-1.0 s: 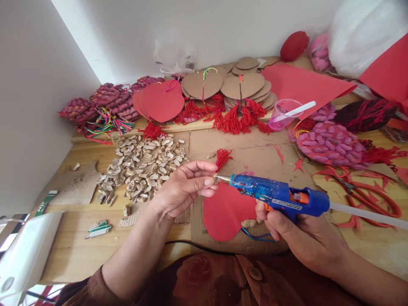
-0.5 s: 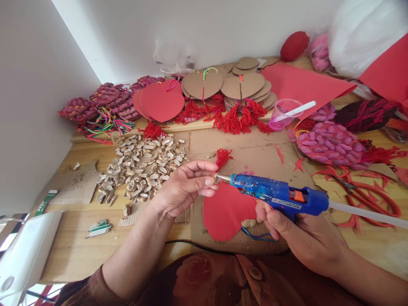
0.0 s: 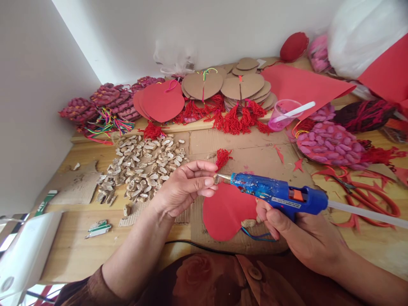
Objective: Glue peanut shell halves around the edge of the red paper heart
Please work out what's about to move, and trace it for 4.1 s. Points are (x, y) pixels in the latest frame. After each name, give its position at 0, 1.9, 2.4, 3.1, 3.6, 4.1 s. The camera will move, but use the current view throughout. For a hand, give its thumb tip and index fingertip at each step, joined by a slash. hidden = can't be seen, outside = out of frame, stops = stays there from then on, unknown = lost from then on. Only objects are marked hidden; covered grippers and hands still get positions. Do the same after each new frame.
blue hot glue gun: (280, 195) hidden hidden (295, 188) (288, 198) hidden
peanut shell half: (215, 179) outside outside (208, 159) (217, 168) (216, 168)
left hand: (216, 181)/(215, 169) outside outside (212, 162)/(203, 152) (218, 171)/(210, 163) (215, 171)/(208, 165)

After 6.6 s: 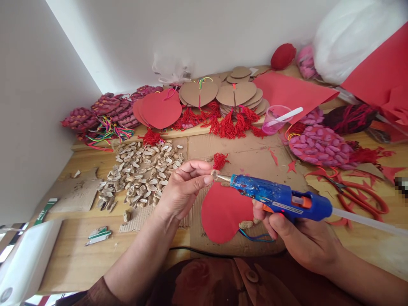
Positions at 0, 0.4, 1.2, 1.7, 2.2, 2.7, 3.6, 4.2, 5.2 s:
blue hot glue gun: (280, 196) (280, 196) (279, 195) (276, 193) (274, 175) (266, 172) (264, 173) stops
peanut shell half: (215, 175) (216, 177) (216, 179) (216, 180) (216, 183) (217, 184) (218, 184) hidden hidden
left hand: (214, 178)/(208, 167) (217, 181)/(210, 168) (217, 181)/(210, 168) (217, 182)/(211, 167) (215, 187)/(218, 170) (214, 186)/(225, 172) (216, 183)/(220, 185) (217, 179)/(222, 183) (213, 180)/(224, 177)
right hand: (268, 211)/(258, 216) (267, 211)/(263, 222) (266, 212)/(263, 219) (263, 213)/(261, 218) (265, 188)/(254, 189) (256, 180)/(246, 186) (254, 180)/(245, 186) (253, 178)/(244, 183) (254, 175)/(244, 182)

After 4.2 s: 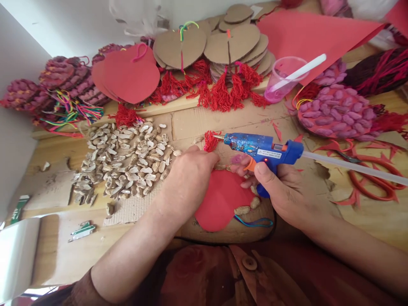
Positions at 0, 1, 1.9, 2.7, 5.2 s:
blue hot glue gun: (264, 150) (265, 149) (265, 145) (278, 144) (292, 142)
left hand: (208, 162)/(216, 166) (204, 164)/(217, 159) (203, 164)/(216, 159) (217, 219)/(210, 174) (122, 137)/(126, 135)
right hand: (253, 160)/(240, 165) (253, 155)/(241, 164) (257, 155)/(246, 162) (274, 154)/(255, 162) (303, 149)/(273, 154)

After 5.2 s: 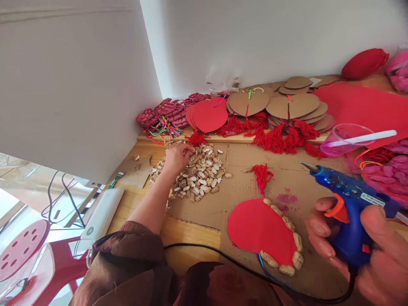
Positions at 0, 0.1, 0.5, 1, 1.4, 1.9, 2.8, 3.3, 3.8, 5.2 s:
blue hot glue gun: (354, 200) (353, 198) (351, 197) (344, 198) (340, 197) (334, 195) (329, 195) (327, 196) stops
peanut shell half: hidden (190, 151) (231, 184) (237, 195) (240, 194) stops
peanut shell half: hidden hidden hidden hidden hidden (207, 169) (234, 181) (255, 199) (257, 200) (260, 199)
left hand: (190, 153)/(192, 152) (191, 151)/(192, 151) (232, 187)/(232, 185) (232, 184)/(232, 189) (235, 194)/(242, 189) (202, 172)/(206, 169) (232, 181)/(241, 172) (251, 198)/(263, 190) (255, 199)/(265, 192) (256, 196)/(264, 189)
right hand: (368, 210)/(330, 205) (369, 209)/(328, 206) (366, 205)/(323, 211) (353, 203)/(317, 209) (347, 202)/(315, 208) (338, 201)/(313, 209) (331, 198)/(305, 208) (329, 198)/(306, 211) (322, 199)/(303, 212) (325, 199)/(304, 208)

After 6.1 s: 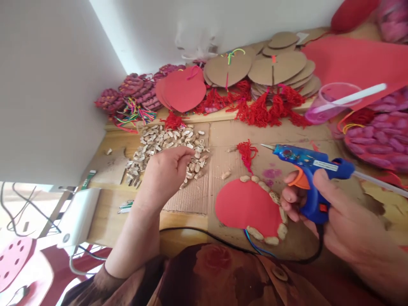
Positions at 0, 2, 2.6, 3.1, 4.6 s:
peanut shell half: hidden hidden (188, 169) (202, 173) (244, 182)
left hand: (186, 156)/(193, 154) (189, 171)/(194, 164) (185, 171)/(190, 164) (197, 175)/(203, 167) (242, 185)/(244, 184)
right hand: (308, 169)/(293, 184) (298, 174)/(289, 180) (299, 173)/(290, 180) unknown

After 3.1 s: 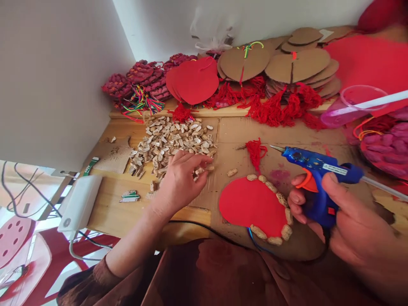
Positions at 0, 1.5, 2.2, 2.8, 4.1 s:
peanut shell half: (209, 168) (253, 180) (257, 183) (249, 182) (253, 188)
left hand: (204, 170)/(211, 162) (250, 183)/(253, 183) (254, 183)/(258, 184) (247, 181)/(246, 181) (250, 189)/(253, 190)

